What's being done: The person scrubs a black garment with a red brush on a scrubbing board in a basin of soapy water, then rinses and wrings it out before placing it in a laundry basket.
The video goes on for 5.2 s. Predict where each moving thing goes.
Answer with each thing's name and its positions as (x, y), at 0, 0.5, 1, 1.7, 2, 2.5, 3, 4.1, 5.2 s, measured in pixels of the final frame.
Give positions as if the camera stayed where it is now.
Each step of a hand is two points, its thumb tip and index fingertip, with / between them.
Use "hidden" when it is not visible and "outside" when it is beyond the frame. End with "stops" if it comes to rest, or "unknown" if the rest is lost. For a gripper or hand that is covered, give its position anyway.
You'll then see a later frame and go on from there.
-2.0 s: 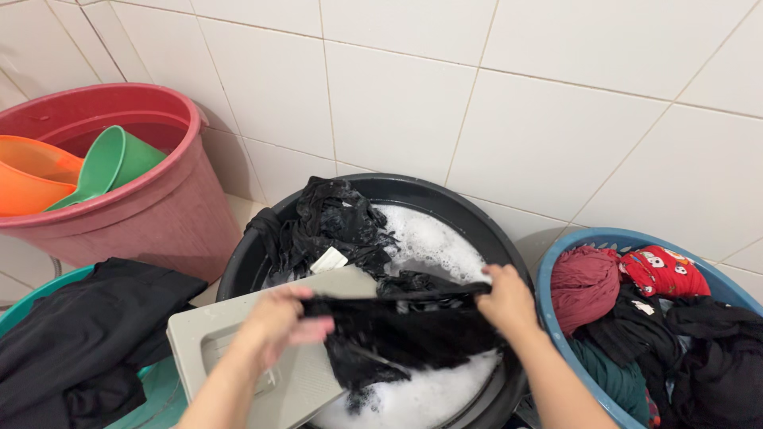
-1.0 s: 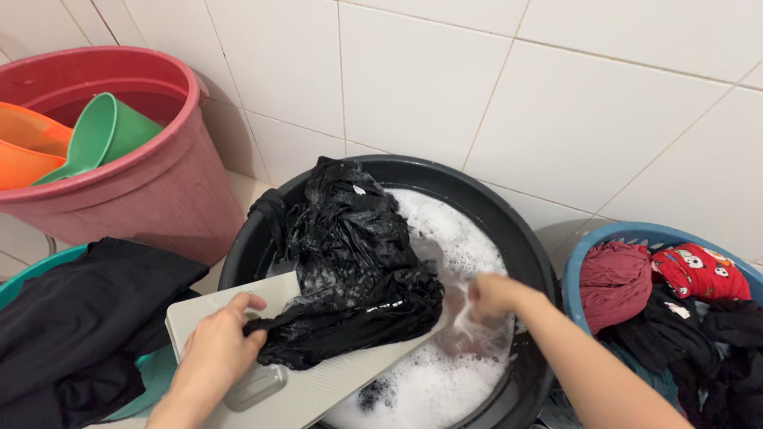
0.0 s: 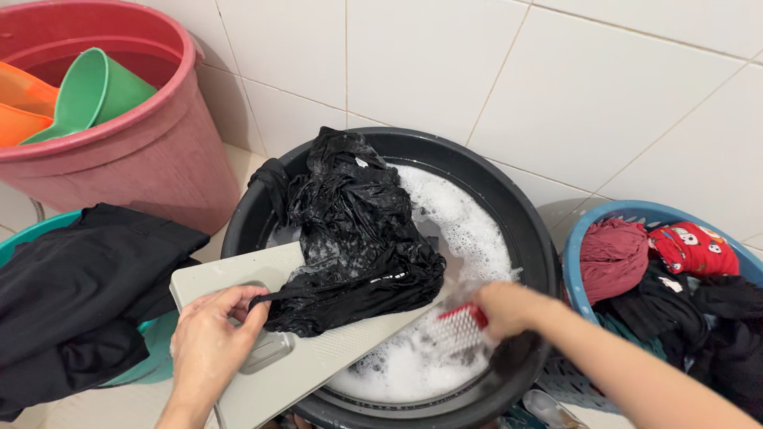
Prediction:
wet black garment: (361, 280) (336, 299) (316, 295) (331, 287) (346, 281) (321, 286) (327, 283) (375, 272) (319, 292)
red scrub brush: (460, 328) (391, 288) (363, 274) (402, 282) (300, 330) (349, 296) (413, 264) (336, 290) (404, 276)
left hand: (263, 309)/(262, 297) (284, 328)/(271, 325) (231, 299)/(221, 313) (225, 298)/(215, 313) (230, 295)/(220, 311) (229, 297)/(219, 313) (228, 295)/(217, 310) (245, 347)/(246, 323) (220, 340)/(212, 339)
right hand: (496, 336)/(488, 320) (379, 299)/(404, 280) (348, 282)/(379, 240) (385, 288)/(400, 267) (311, 344)/(325, 280) (339, 314)/(352, 269) (392, 271)/(412, 238) (329, 306)/(350, 270) (384, 285)/(395, 275)

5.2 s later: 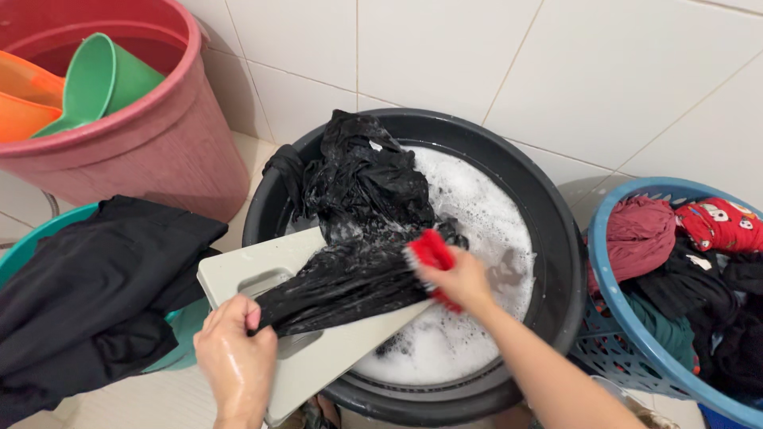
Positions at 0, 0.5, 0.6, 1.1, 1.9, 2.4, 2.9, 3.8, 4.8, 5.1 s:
wet black garment: (352, 280) (358, 276) (372, 274) (371, 249) (347, 247) (342, 247) (333, 262) (386, 209) (349, 286) (344, 265)
red scrub brush: (434, 262) (442, 263) (470, 254) (512, 237) (485, 242) (421, 271) (420, 293) (513, 259) (461, 280) (347, 315)
left hand: (258, 330)/(251, 329) (263, 324)/(257, 323) (267, 319)/(265, 318) (309, 261)/(299, 234) (395, 265)/(390, 259) (375, 277)/(374, 282) (352, 296)/(328, 312) (351, 179)/(332, 147) (277, 283)/(263, 292) (278, 286)/(269, 298)
right hand: (414, 272)/(424, 261) (427, 268)/(443, 256) (459, 253)/(472, 253) (514, 217)/(504, 226) (486, 223)/(473, 232) (420, 268)/(411, 250) (416, 306)/(412, 287) (523, 255)/(488, 250) (442, 278)/(453, 271) (344, 340)/(356, 307)

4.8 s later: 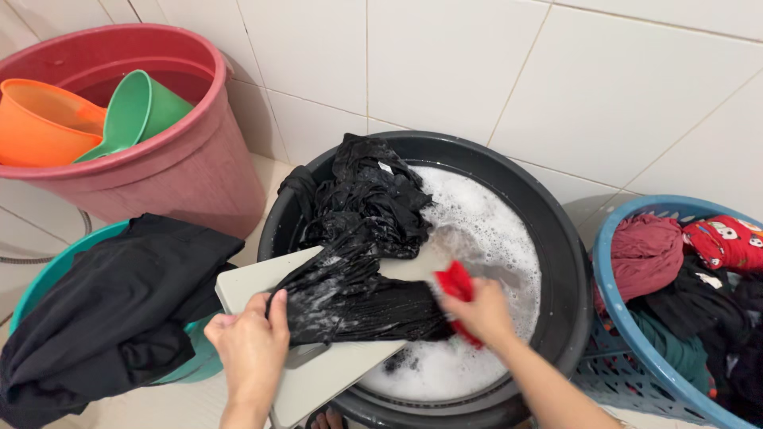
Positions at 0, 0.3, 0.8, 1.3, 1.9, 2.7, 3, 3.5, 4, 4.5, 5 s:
wet black garment: (352, 300) (347, 280) (371, 299) (376, 222) (402, 288) (360, 289) (337, 295) (395, 279) (390, 276) (362, 287) (382, 288)
red scrub brush: (459, 298) (349, 328) (421, 251) (544, 113) (526, 230) (406, 278) (377, 281) (359, 304) (351, 321) (407, 281) (506, 291)
left hand: (284, 295)/(271, 303) (285, 298)/(276, 309) (320, 280)/(312, 284) (301, 225)/(308, 223) (339, 301)/(303, 289) (337, 331)/(325, 323) (333, 351)/(310, 337) (321, 341)/(310, 328) (318, 339)/(307, 327) (321, 332)/(306, 326) (320, 329)/(305, 323)
right hand: (440, 295)/(452, 289) (345, 352)/(358, 321) (417, 240)/(416, 251) (550, 92)/(536, 93) (529, 215)/(523, 223) (401, 297)/(415, 259) (367, 301)/(387, 249) (366, 324)/(372, 266) (355, 354)/(356, 289) (399, 294)/(407, 250) (500, 276)/(509, 280)

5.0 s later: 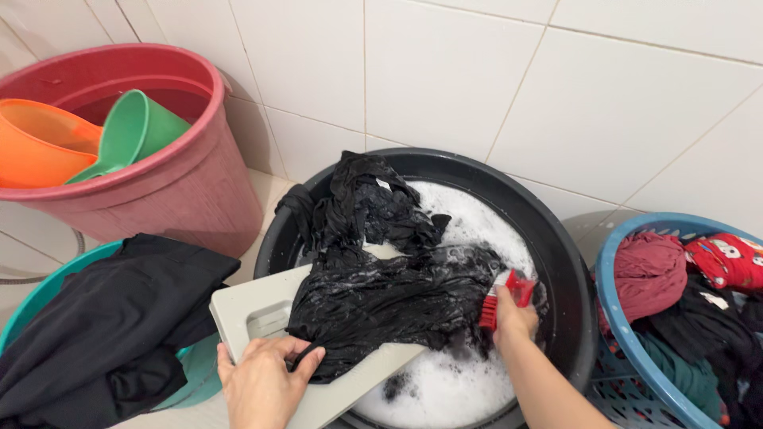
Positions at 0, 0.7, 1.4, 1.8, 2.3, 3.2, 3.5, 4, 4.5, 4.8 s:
wet black garment: (381, 304) (343, 311) (369, 301) (377, 305) (359, 308) (395, 299) (391, 257) (394, 259) (393, 266) (359, 283)
red scrub brush: (505, 300) (384, 296) (456, 272) (499, 291) (423, 285) (482, 290) (532, 200) (518, 256) (356, 299) (437, 277)
left hand: (320, 349)/(304, 343) (320, 353)/(307, 347) (321, 350)/(307, 349) (319, 348)/(301, 347) (319, 353)/(303, 353) (364, 282)/(355, 266) (340, 178)/(336, 190) (328, 268)/(321, 261) (321, 349)/(299, 342) (312, 344)/(298, 340)
right hand: (499, 285)/(508, 290) (382, 323)/(390, 309) (440, 275)/(455, 280) (484, 286)/(500, 287) (415, 296)/(422, 287) (477, 289)/(486, 286) (537, 192)/(525, 190) (513, 242)/(508, 250) (350, 318)/(362, 275) (416, 280)/(435, 255)

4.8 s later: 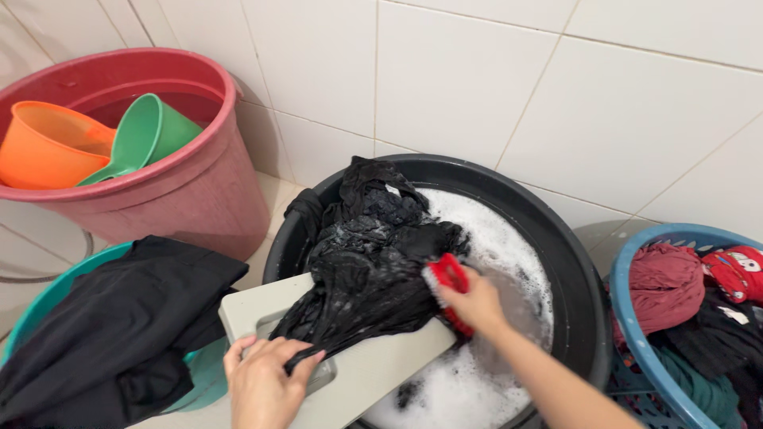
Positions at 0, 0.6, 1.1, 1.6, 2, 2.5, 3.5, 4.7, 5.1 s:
wet black garment: (370, 292) (366, 279) (384, 280) (371, 290) (385, 280) (364, 284) (427, 191) (400, 276) (402, 279)
red scrub brush: (448, 286) (375, 302) (345, 327) (434, 261) (478, 240) (457, 262) (568, 193) (335, 334) (341, 342)
left hand: (322, 353)/(309, 348) (322, 353)/(308, 350) (323, 353)/(313, 350) (338, 340)/(314, 332) (350, 264)/(342, 273) (297, 213)/(327, 221) (341, 97)/(359, 102) (290, 334)/(289, 336) (293, 334)/(292, 336)
right hand: (427, 289)/(445, 264) (376, 325)/(386, 287) (358, 342)/(366, 300) (425, 261)/(436, 258) (477, 232)/(470, 241) (459, 250)/(449, 255) (586, 185)/(559, 178) (342, 370)/(347, 307) (361, 360)/(365, 299)

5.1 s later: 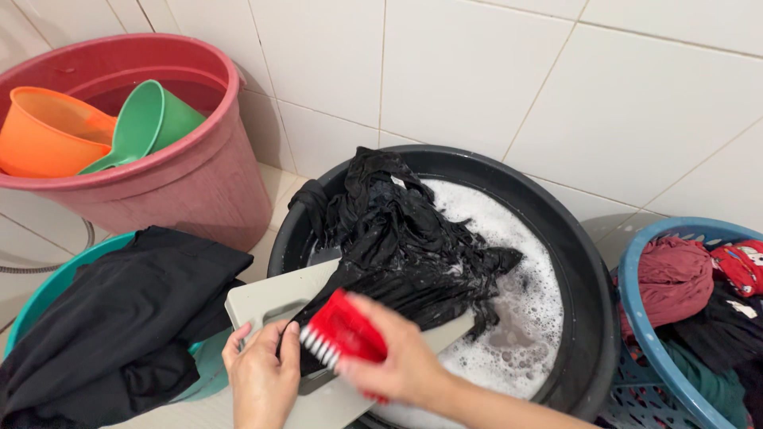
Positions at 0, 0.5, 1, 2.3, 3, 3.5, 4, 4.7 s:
wet black garment: (405, 272) (405, 275) (431, 263) (380, 290) (397, 270) (390, 271) (394, 269) (377, 289)
red scrub brush: (343, 336) (361, 341) (566, 260) (473, 282) (357, 310) (345, 326) (372, 307) (485, 279)
left hand: (293, 328)/(292, 330) (290, 324)/(289, 324) (431, 290)/(420, 259) (305, 314)/(286, 312) (294, 308)/(281, 312) (289, 306)/(279, 314) (290, 308)/(280, 315) (289, 311)/(286, 310)
right hand: (364, 355)/(368, 293) (375, 345)/(374, 288) (550, 267)/(570, 251) (470, 282)/(485, 251) (370, 321)/(382, 261) (364, 345)/(370, 281) (376, 335)/(377, 275) (474, 270)/(493, 251)

